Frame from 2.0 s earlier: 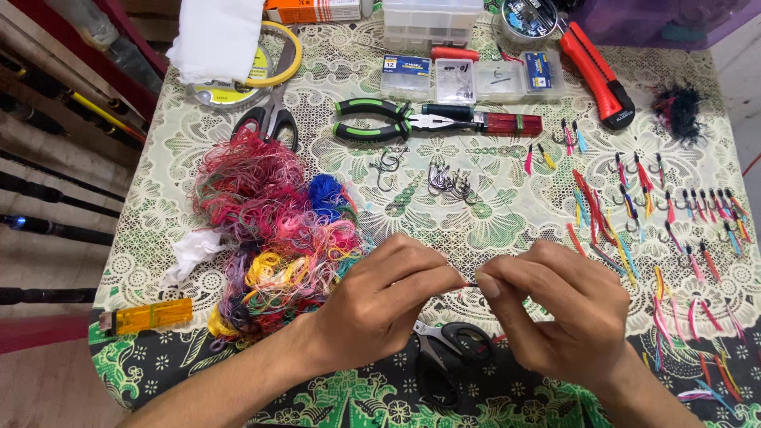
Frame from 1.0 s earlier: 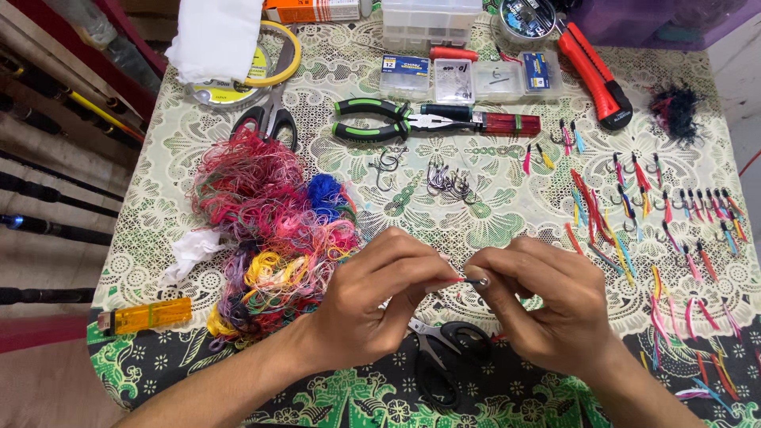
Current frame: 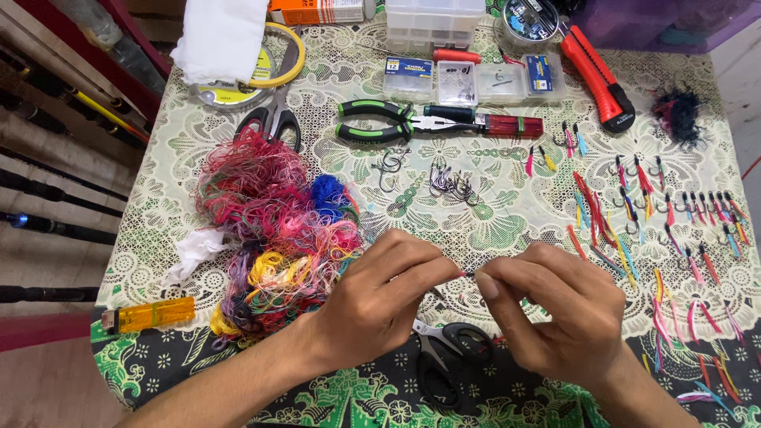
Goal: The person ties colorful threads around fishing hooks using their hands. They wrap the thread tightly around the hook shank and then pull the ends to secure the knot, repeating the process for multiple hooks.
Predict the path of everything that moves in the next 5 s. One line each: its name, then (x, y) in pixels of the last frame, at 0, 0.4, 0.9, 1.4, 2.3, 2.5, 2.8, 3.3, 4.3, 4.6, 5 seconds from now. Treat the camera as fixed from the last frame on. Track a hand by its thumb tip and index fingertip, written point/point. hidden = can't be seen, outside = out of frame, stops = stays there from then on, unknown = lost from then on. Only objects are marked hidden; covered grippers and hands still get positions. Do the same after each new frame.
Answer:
fishing hook with red tail and black thread wrap: (466, 273) (469, 285) (472, 290) (458, 264) (458, 258) (459, 255) (458, 256) (473, 276) (468, 271) (461, 260) (461, 256)
left hand: (431, 275)/(455, 268) (433, 282)/(460, 276) (438, 282)/(462, 282) (433, 266)/(443, 258) (434, 267)/(450, 240) (433, 267)/(449, 248) (427, 265)/(450, 249) (434, 282)/(465, 269) (428, 273)/(454, 263) (432, 267)/(449, 251) (424, 270)/(452, 253)
right hand: (485, 273)/(484, 279) (483, 273)/(482, 273) (484, 268)/(482, 269) (465, 275)/(472, 264) (462, 282)/(458, 277) (462, 281)/(458, 278) (468, 280)/(467, 280) (485, 270)/(487, 270) (470, 272)/(468, 267) (462, 282)/(461, 279) (461, 284)/(464, 285)

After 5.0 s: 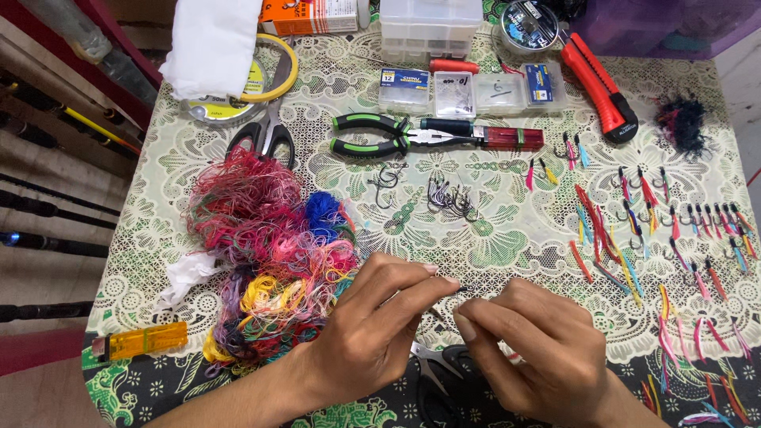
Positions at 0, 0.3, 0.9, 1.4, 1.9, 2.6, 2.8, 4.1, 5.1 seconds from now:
fishing hook with red tail and black thread wrap: (460, 287) (463, 291) (464, 303) (461, 293) (466, 306) (476, 326) (471, 316) (474, 323) (458, 295)
left hand: (422, 300)/(451, 284) (425, 303)/(453, 286) (444, 307)/(461, 292) (440, 303)/(451, 289) (435, 310)/(459, 301) (438, 328)/(464, 317) (432, 318)/(457, 309) (431, 325)/(463, 313) (428, 300)/(445, 288)
right hand: (460, 314)/(463, 315) (470, 318)/(469, 318) (485, 304)/(484, 304) (470, 317)/(470, 314) (482, 310)/(484, 309) (486, 298)/(484, 298) (473, 303)/(470, 296) (487, 305)/(486, 305) (464, 316)/(463, 316)

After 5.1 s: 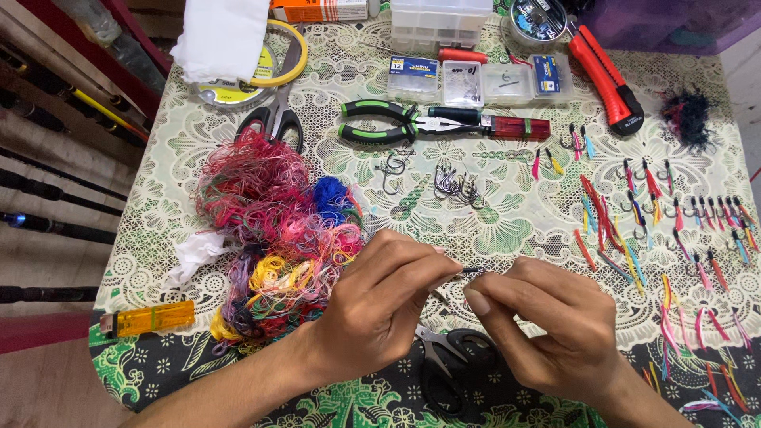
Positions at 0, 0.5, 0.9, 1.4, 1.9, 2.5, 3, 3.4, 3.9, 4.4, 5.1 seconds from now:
fishing hook with red tail and black thread wrap: (468, 270) (474, 279) (483, 295) (483, 298) (469, 272) (479, 288) (482, 302) (474, 282) (468, 267) (465, 261) (467, 259)
left hand: (438, 275)/(455, 263) (438, 285)/(463, 276) (437, 300)/(471, 289) (444, 302)/(467, 289) (439, 280)/(455, 268) (435, 291)/(469, 283) (433, 298)/(472, 294) (435, 289)/(458, 276) (434, 283)/(461, 259) (428, 274)/(455, 253) (436, 279)/(458, 257)
right hand: (473, 293)/(472, 293) (484, 295)/(483, 295) (500, 280)/(497, 280) (487, 278)/(485, 278) (476, 292)/(475, 292) (493, 282)/(495, 285) (499, 280)/(496, 284) (479, 287)/(473, 284) (474, 291)/(473, 291) (467, 291)/(463, 288) (471, 272)/(463, 263)

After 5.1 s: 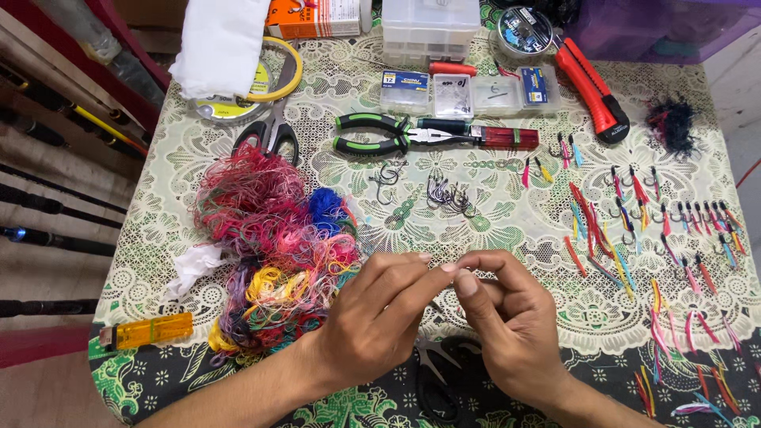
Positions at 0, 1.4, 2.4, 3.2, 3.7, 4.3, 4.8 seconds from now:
fishing hook with red tail and black thread wrap: (457, 269) (534, 217) (501, 171) (538, 147) (506, 173) (490, 169) (488, 174)
left hand: (426, 290)/(446, 268) (424, 245)/(426, 263) (526, 190)/(521, 148) (531, 186)/(530, 111) (508, 181)/(517, 138) (484, 167)/(495, 149) (480, 168)/(496, 146)
right hand: (461, 282)/(453, 273) (560, 222)/(550, 223) (523, 174)/(515, 169) (571, 146)/(557, 143) (527, 174)/(515, 173) (499, 184)/(487, 183) (496, 187)/(486, 186)

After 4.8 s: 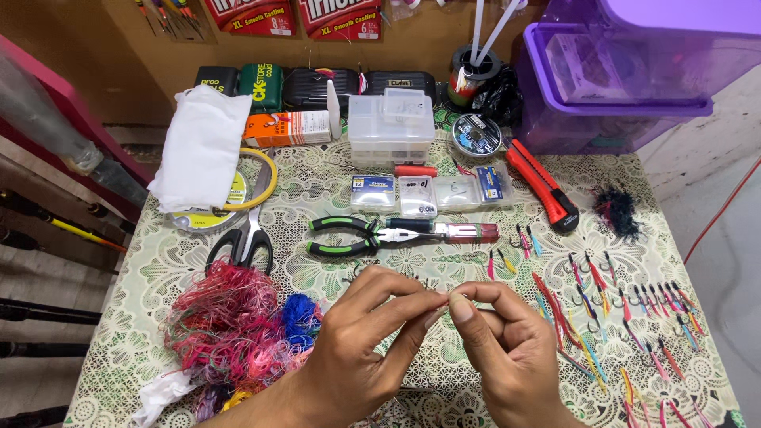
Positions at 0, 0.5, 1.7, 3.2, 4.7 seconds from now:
fishing hook with red tail and black thread wrap: (446, 303) (445, 296) (455, 332) (449, 332) (459, 346)
left hand: (435, 312)/(447, 295) (427, 304)/(435, 289) (435, 332)/(445, 322) (426, 335)/(440, 324) (434, 348)/(450, 337)
right hand: (457, 307)/(449, 302) (463, 305)/(440, 289) (474, 312)/(474, 312) (461, 351)/(466, 350) (468, 340)/(459, 334)

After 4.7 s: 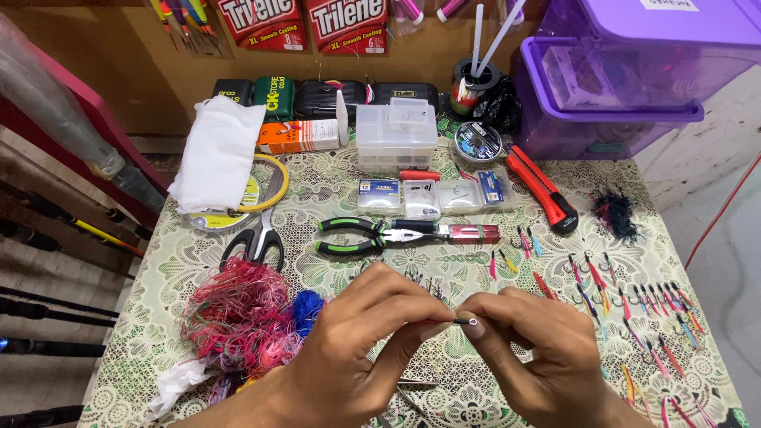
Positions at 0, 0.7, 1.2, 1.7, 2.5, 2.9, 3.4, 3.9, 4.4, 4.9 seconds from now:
fishing hook with red tail and black thread wrap: (459, 321) (451, 311) (463, 333) (464, 336) (449, 310) (458, 327) (464, 342) (454, 317) (459, 328) (462, 336)
left hand: (436, 324)/(451, 313) (427, 317)/(441, 306) (436, 330)/(455, 326) (440, 333)/(455, 325) (425, 315)/(437, 305) (435, 328)/(450, 321) (437, 337)/(456, 333) (426, 318)/(440, 310) (428, 325)/(449, 321) (433, 332)/(453, 327)
right hand: (468, 321)/(460, 317) (462, 330)/(468, 329) (480, 321)/(477, 318) (477, 317)/(473, 311) (459, 336)/(463, 339) (472, 326)/(482, 331) (480, 319)/(477, 320) (461, 328)/(468, 326) (475, 327)/(484, 336) (476, 318)/(474, 319)

